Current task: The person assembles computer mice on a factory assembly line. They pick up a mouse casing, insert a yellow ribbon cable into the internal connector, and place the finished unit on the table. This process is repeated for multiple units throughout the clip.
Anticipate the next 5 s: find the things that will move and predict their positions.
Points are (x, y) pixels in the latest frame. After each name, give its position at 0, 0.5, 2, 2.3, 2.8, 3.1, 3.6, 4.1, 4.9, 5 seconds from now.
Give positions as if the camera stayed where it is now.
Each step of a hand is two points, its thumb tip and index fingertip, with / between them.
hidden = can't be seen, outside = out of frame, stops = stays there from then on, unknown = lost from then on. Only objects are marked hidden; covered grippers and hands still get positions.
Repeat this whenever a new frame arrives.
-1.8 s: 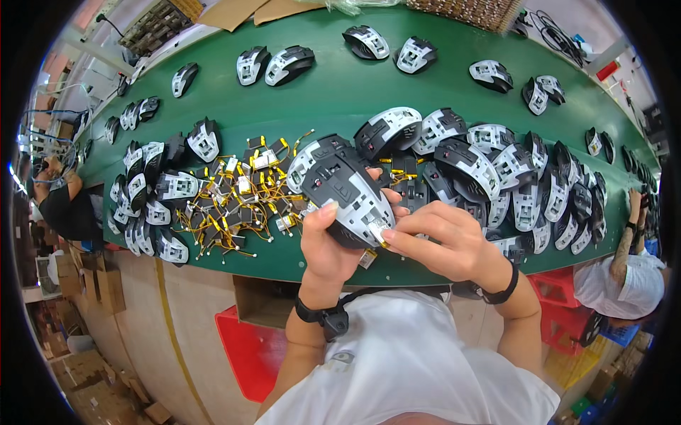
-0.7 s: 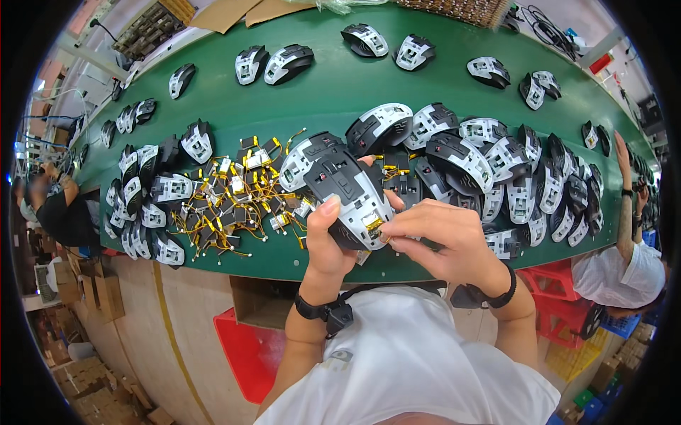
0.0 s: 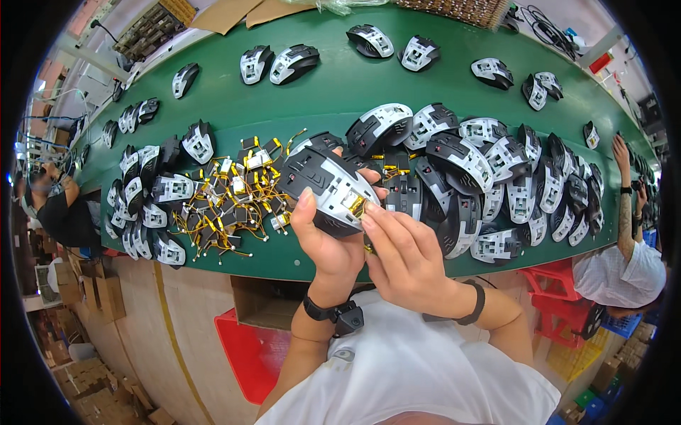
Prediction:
black and silver mouse casing: (330, 191) (338, 199) (394, 197) (560, 92) (577, 119) (584, 131) stops
small battery with yellow tape and wires: (355, 204) (366, 214) hidden hidden hidden hidden hidden hidden hidden hidden
black and silver mouse casing: (534, 92) (534, 92) (534, 92) (534, 92) (534, 92) (534, 92) (534, 92) (534, 92) (496, 89) (468, 76)
black and silver mouse casing: (493, 72) (493, 72) (493, 72) (493, 72) (493, 72) (493, 72) (493, 72) (509, 80) (452, 46) (422, 38)
black and silver mouse casing: (419, 53) (419, 53) (419, 53) (419, 53) (419, 53) (419, 53) (419, 53) (419, 53) (433, 63) (417, 65)
black and silver mouse casing: (370, 41) (370, 41) (370, 41) (370, 41) (370, 41) (370, 41) (370, 41) (370, 41) (399, 48) (375, 47)
black and silver mouse casing: (549, 85) (549, 85) (549, 85) (549, 85) (549, 85) hidden hidden hidden hidden (510, 97)
left hand: (296, 194)/(341, 154) (304, 201)/(353, 159) (401, 226)/(386, 175) (413, 229)/(406, 165) (288, 198)/(296, 177) (292, 224)/(292, 200) (327, 218)/(329, 186) (298, 230)/(295, 205) (297, 226)/(298, 207) (287, 231)/(286, 212)
right hand: (383, 250)/(370, 222) (396, 246)/(377, 226) (403, 237)/(422, 151) (555, 102)/(571, 83) (549, 77)/(560, 84) (523, 76)/(540, 78) (528, 89)/(540, 83) (521, 89)/(535, 73) (484, 82)/(475, 45) (450, 71)/(436, 32)

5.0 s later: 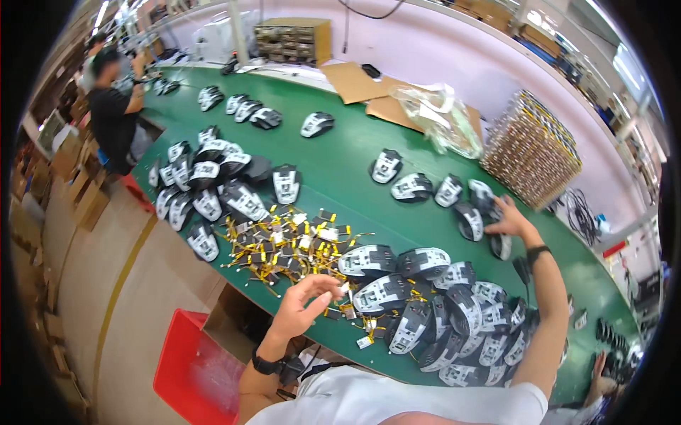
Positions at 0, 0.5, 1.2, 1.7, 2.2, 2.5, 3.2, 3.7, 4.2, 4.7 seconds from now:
black and silver mouse casing: hidden (437, 215) (425, 223) (321, 286) (294, 302) (314, 301) (351, 296) (363, 328) (364, 324) (361, 314)
small battery with yellow tape and wires: hidden hidden hidden hidden hidden (364, 334) (380, 327) (389, 333) (397, 338) (406, 343)
black and silver mouse casing: (500, 244) (404, 188) (384, 167) stops
black and silver mouse casing: (483, 199) (420, 152) (403, 132) stops
black and silver mouse casing: (469, 221) (369, 195) (322, 162) stops
black and silver mouse casing: (448, 190) (387, 146) (381, 140) stops
black and silver mouse casing: (412, 188) (362, 155) (348, 147) stops
black and silver mouse casing: (386, 166) (335, 158) (334, 130) stops
black and silver mouse casing: (522, 270) (428, 231) (372, 195) stops
left hand: (329, 296)/(336, 283) (316, 286)/(320, 272) (340, 287)/(348, 272) (324, 301)/(338, 253) (297, 319)/(310, 274) (320, 322)/(332, 276) (356, 313)/(365, 268) (364, 362)/(392, 318) (368, 350)/(390, 304) (370, 342)/(373, 277)
right hand: (489, 234)/(495, 197) (385, 173)/(403, 141) (428, 241)/(436, 215) (346, 317)/(348, 279) (362, 332)/(365, 326) (373, 327)/(376, 328) (399, 319)/(387, 307) (400, 336)/(392, 353) (404, 322)/(404, 320) (381, 334)/(384, 336)

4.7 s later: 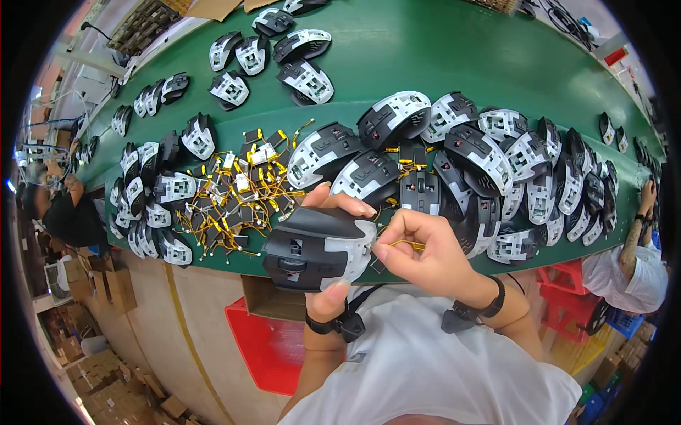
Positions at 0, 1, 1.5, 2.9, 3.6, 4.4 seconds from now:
black and silver mouse casing: (319, 250) (341, 243) (318, 231) (319, 209) (324, 210) (328, 211)
small battery with yellow tape and wires: (418, 246) (417, 231) (401, 230) (372, 231) (370, 224) (373, 236)
left hand: (345, 291)/(318, 182) (384, 273)/(347, 177) (340, 270)/(330, 173) (308, 231)/(336, 159) (317, 236)/(333, 161) (308, 227)/(347, 163)
right hand: (377, 250)/(385, 249) (382, 240)/(389, 239) (373, 237)/(372, 233) (380, 229)/(371, 216) (380, 229)/(384, 221) (387, 245)/(378, 227)

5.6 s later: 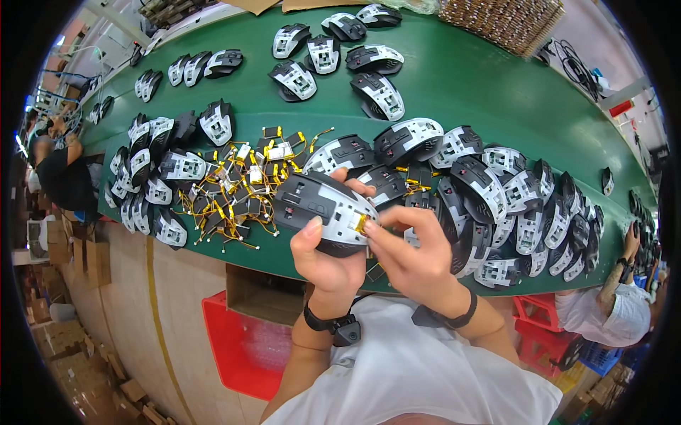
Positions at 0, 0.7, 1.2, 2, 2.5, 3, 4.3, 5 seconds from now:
black and silver mouse casing: (325, 211) (335, 215) (337, 214) (342, 205) (341, 212) (408, 207) (525, 117) (525, 117)
small battery with yellow tape and wires: (361, 223) (366, 230) (370, 229) (376, 232) (377, 236) hidden hidden hidden
black and silver mouse casing: (375, 61) (375, 61) (375, 61) (375, 61) (375, 61) (375, 61) (321, 237) (318, 257)
left hand: (308, 225)/(340, 172) (303, 222)/(355, 173) (305, 215)/(365, 171) (318, 222)/(368, 172) (321, 228)/(366, 171) (404, 259)/(400, 185) (296, 261)/(312, 182) (277, 274)/(311, 199)
right hand: (377, 244)/(372, 226) (403, 248)/(379, 233) (402, 256)/(382, 235) (403, 247)/(385, 232) (408, 244)/(390, 239) (405, 253)/(412, 161) (346, 266)/(328, 228) (417, 298)/(408, 288)

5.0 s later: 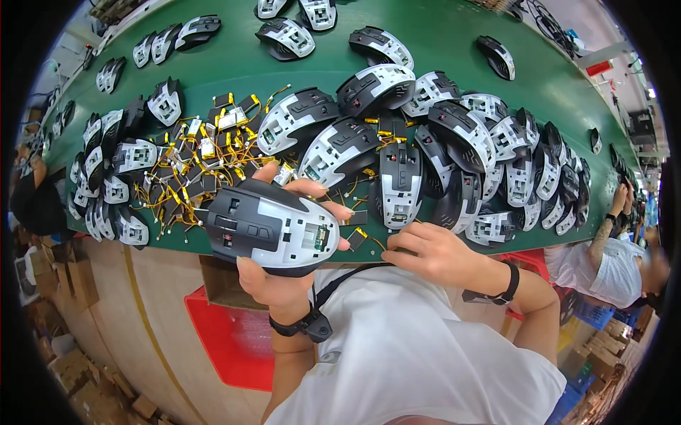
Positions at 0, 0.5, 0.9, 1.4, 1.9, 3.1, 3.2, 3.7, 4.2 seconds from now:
black and silver mouse casing: (273, 227) (289, 227) (338, 236) (347, 227) (344, 199) (330, 195) (340, 196) (321, 191) (322, 193)
small battery with yellow tape and wires: (356, 239) (359, 240) hidden hidden hidden hidden hidden (438, 226) hidden
left hand: (234, 258)/(268, 162) (261, 249)/(291, 165) (330, 268)/(350, 185) (337, 270)/(357, 182) (300, 203)/(333, 143) (274, 173)/(339, 144) (277, 171)/(344, 143) (261, 220)/(310, 125) (270, 230)/(298, 131)
right hand: (406, 265)/(394, 255) (400, 266)/(394, 259) (411, 214)/(411, 201) (403, 214)/(402, 202) (413, 238)/(406, 223) (405, 244)/(391, 226) (400, 240)/(390, 226) (403, 254)/(400, 214) (403, 219)/(403, 210)

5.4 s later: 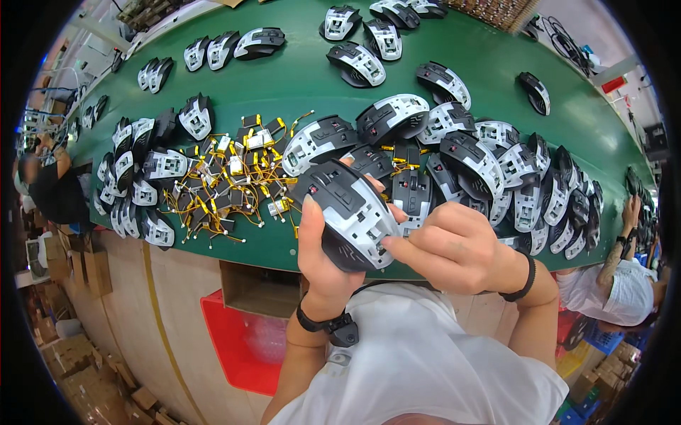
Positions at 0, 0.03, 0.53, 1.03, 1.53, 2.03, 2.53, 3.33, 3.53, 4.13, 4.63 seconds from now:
black and silver mouse casing: (347, 216) (347, 215) (348, 208) (343, 217) (337, 216) (341, 207) (339, 199) (358, 203) (346, 199) (329, 195) (320, 200)
small battery with yellow tape and wires: hidden hidden hidden hidden hidden (432, 201) (375, 230) (388, 233) (374, 228) (357, 204) (352, 213)
left hand: (293, 202)/(348, 161) (294, 200)/(350, 160) (302, 209)/(349, 150) (308, 264)/(331, 152) (314, 272)/(322, 158) (314, 232)/(328, 152) (286, 188)/(339, 152) (320, 193)/(365, 154) (297, 192)/(354, 153) (279, 192)/(319, 150) (263, 209)/(304, 152)
right hand: (420, 259)/(401, 238) (420, 260)/(402, 239) (411, 253)/(411, 252) (387, 252)/(384, 259) (385, 261)/(373, 254) (428, 228)/(420, 175) (409, 245)/(395, 222) (399, 234)/(407, 224) (393, 242)/(393, 223) (378, 231)/(370, 205) (382, 251)/(366, 222)

